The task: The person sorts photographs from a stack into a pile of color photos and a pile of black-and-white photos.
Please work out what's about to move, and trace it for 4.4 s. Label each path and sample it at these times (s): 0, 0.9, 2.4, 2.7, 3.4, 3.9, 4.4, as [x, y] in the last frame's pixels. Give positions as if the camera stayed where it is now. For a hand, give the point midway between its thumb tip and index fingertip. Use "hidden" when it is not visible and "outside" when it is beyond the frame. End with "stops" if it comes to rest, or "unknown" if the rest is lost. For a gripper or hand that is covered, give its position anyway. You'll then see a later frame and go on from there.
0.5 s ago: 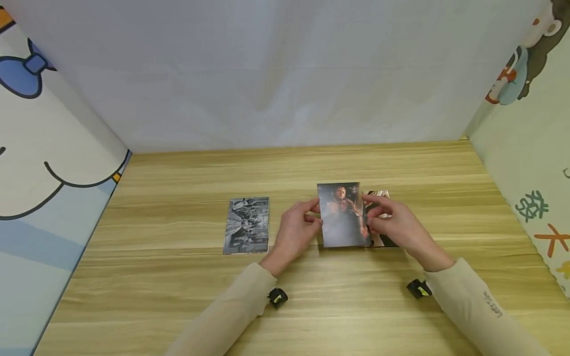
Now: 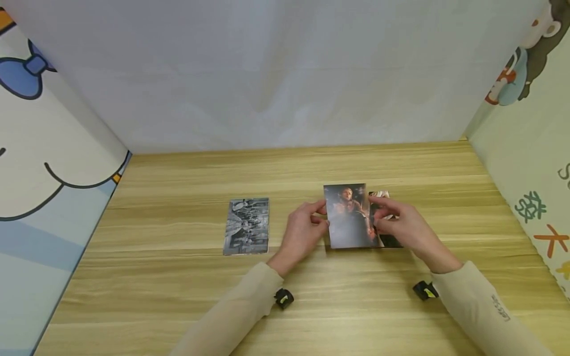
dark color portrait photo: [349, 216] [360, 216] [374, 217] stops
left hand: [320, 210] [331, 210] [344, 210] stops
right hand: [364, 208] [374, 208] [385, 208] stops

